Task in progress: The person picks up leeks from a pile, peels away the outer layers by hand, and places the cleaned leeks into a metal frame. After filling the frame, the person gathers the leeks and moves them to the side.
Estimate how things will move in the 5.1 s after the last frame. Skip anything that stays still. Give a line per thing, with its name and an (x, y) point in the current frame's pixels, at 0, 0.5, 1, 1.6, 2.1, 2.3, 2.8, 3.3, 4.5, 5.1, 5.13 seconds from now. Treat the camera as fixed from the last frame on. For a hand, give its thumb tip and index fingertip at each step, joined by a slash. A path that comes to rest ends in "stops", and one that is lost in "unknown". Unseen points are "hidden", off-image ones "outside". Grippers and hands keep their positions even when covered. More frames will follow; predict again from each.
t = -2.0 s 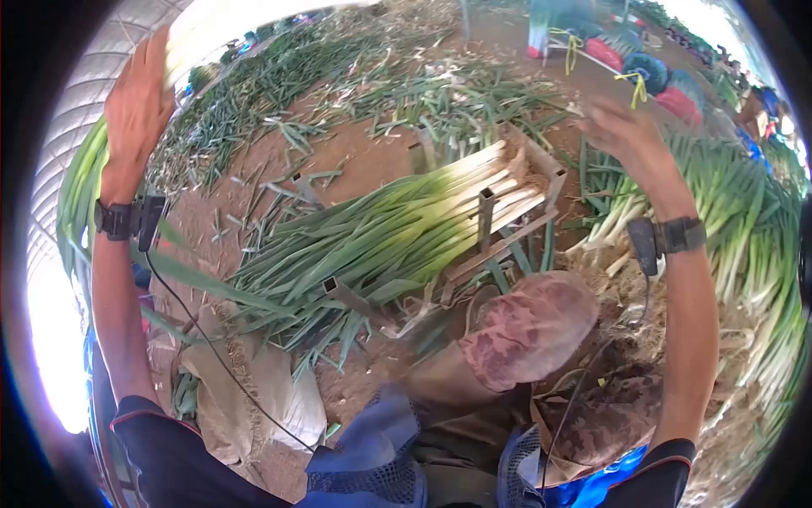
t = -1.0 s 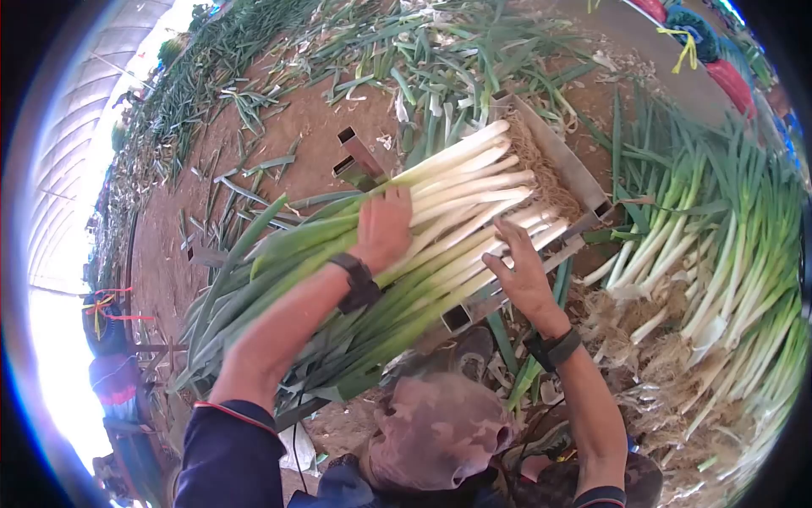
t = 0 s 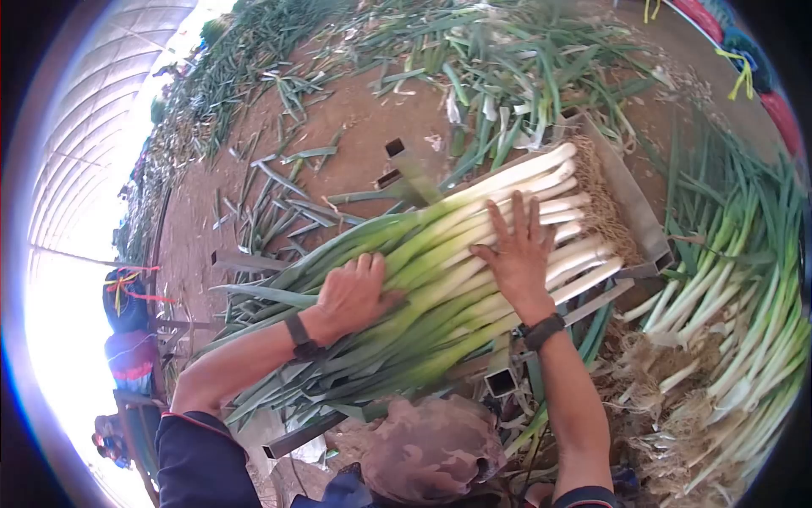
bunch of peeled leeks: (396, 248) (414, 239) (414, 233) (405, 222) stops
left hand: (401, 294)/(377, 264) (392, 242)/(401, 211) (398, 226)/(401, 224) (430, 310)/(439, 258) (337, 310)/(351, 269) (243, 322)/(252, 289) outside outside (661, 507)/(678, 495) outside/(651, 507) outside/(652, 506)
right hand: (475, 250)/(493, 202) (477, 254)/(498, 206) (478, 255)/(496, 207) (513, 252)/(537, 212) (709, 436)/(713, 426) (737, 438)/(738, 432) (747, 396)/(748, 397) (741, 450)/(746, 440) (738, 398)/(747, 399) unknown

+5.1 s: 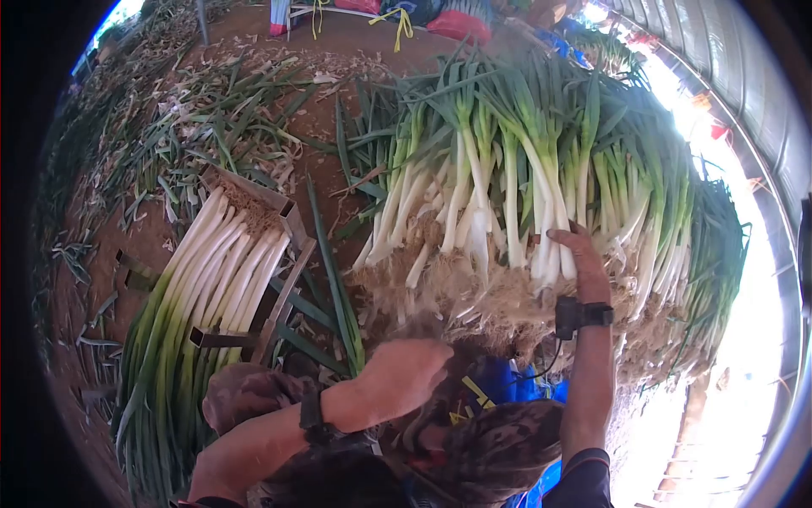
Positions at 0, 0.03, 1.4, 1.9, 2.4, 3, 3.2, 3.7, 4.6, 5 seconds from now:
bunch of thick leeks with roots: (542, 171) (545, 172) (358, 258) (319, 257) (296, 265) (297, 268) (301, 263) (313, 252) (306, 248) (299, 252)
thin single leek: hidden hidden hidden (559, 186) (373, 231) (353, 235) stops
slender single leek: hidden hidden hidden hidden hidden (406, 206) (386, 222) (361, 227) stops
left hand: (441, 376)/(446, 355) (440, 375)/(444, 354) (412, 330)/(414, 318) (354, 327)/(354, 315) (324, 349)/(322, 327) (334, 363)/(329, 336) (333, 362)/(332, 337) (339, 362)/(338, 336) (335, 363)/(334, 342) (338, 359)/(338, 331)
right hand: (545, 237)/(543, 226) (545, 242)/(548, 227) (457, 291)/(461, 288) (556, 257)/(561, 244) (425, 285)/(448, 257) (426, 265)/(426, 275) (399, 284)/(409, 282) (401, 247)/(416, 240) (477, 190)/(490, 193) (451, 221)/(468, 213)

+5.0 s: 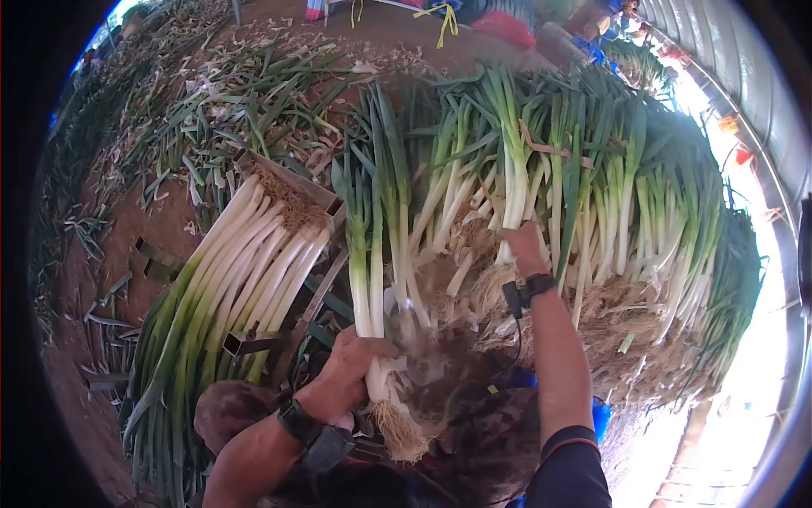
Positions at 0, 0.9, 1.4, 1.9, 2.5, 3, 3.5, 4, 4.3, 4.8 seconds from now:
bunch of thick leeks with roots: (367, 267) (392, 397) (386, 425) outside outside (513, 437) (503, 464) outside outside hidden
left hand: (393, 376)/(393, 346) (400, 484)/(400, 462) (393, 483)/(397, 478) outside outside (497, 471)/(500, 441) (497, 494)/(491, 443) outside outside unknown
right hand: (497, 232)/(513, 224) (406, 467)/(404, 454) (408, 498)/(406, 493) outside unknown

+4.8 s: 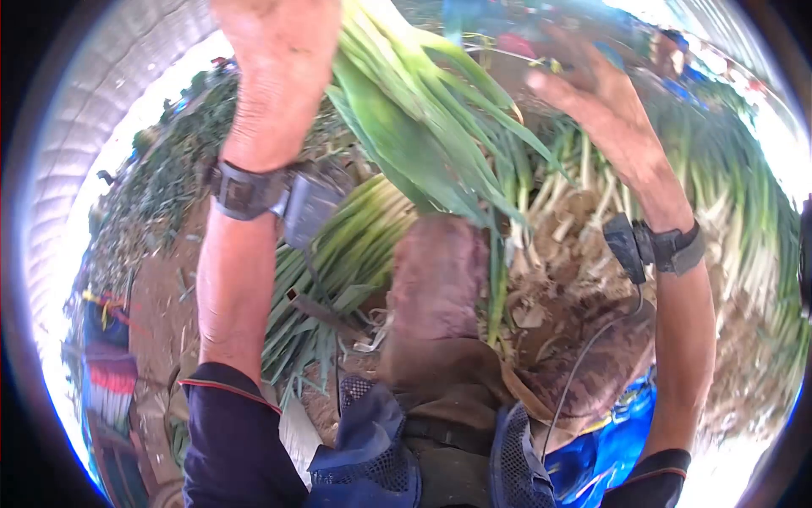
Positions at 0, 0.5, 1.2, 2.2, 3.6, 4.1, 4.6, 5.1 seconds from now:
bunch of thick leeks with roots: (374, 51) (173, 98) (379, 203) (380, 210) (366, 214) (369, 220) (368, 208) (368, 208)
left hand: outside (235, 26)/outside (388, 213)/(388, 187) (379, 200)/(380, 192) (276, 263)/(281, 244) (287, 258)/(285, 254) (302, 254)/(330, 222) (189, 282)/(198, 259)
right hand: (530, 80)/(545, 38) (512, 141)/(515, 134) (436, 208)/(431, 215) (419, 203)/(415, 209) (415, 209)/(407, 180) (414, 208)/(406, 178) (441, 203)/(439, 181) (584, 221)/(590, 218)

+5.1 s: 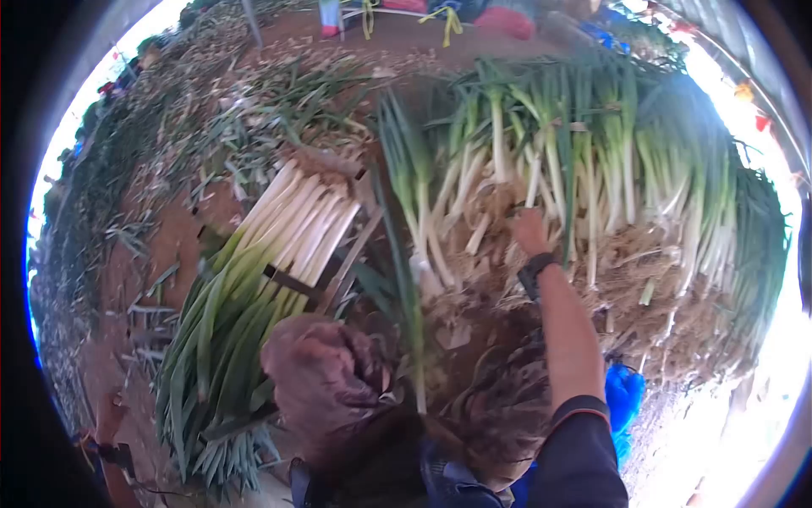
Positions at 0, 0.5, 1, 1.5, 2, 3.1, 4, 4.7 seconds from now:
small bunch of three leeks: (496, 117) (496, 117) (494, 113) (503, 101) (441, 232) (442, 199) (462, 204) (460, 166)
left hand: (122, 414)/(117, 387) (369, 421)/(378, 391) (451, 280)/(454, 266) (431, 283)/(431, 268) (465, 294)/(461, 305) (457, 243)/(452, 251) (478, 268)/(472, 262) (474, 233)/(480, 214)
right hand: (504, 221)/(511, 213) (486, 220)/(495, 220) (495, 183)/(511, 168) (527, 147)/(525, 154) (458, 350)/(466, 330) (508, 343)/(499, 338) (477, 298)/(479, 294) (514, 318)/(519, 314)

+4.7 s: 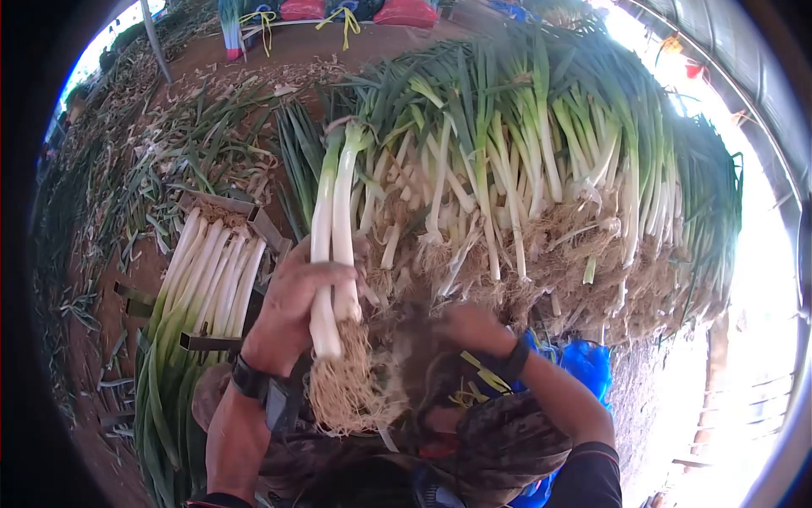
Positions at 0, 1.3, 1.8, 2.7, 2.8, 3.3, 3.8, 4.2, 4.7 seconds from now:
small bunch of three leeks: (336, 190) (383, 255) (327, 377) (302, 443) (300, 447) (288, 464) outside hidden outside
green outer leek leaf: hidden hidden (385, 309) outside (341, 470) hidden hidden hidden hidden
left hand: (348, 274)/(360, 245) (396, 342)/(392, 328) outside/(303, 486) outside/(300, 505) outside outside unknown
right hand: (440, 333)/(447, 326) (411, 374)/(402, 359) (374, 324)/(387, 278) outside (375, 467)/(379, 465) (353, 401)/(326, 373) (193, 502)/(142, 479) unknown

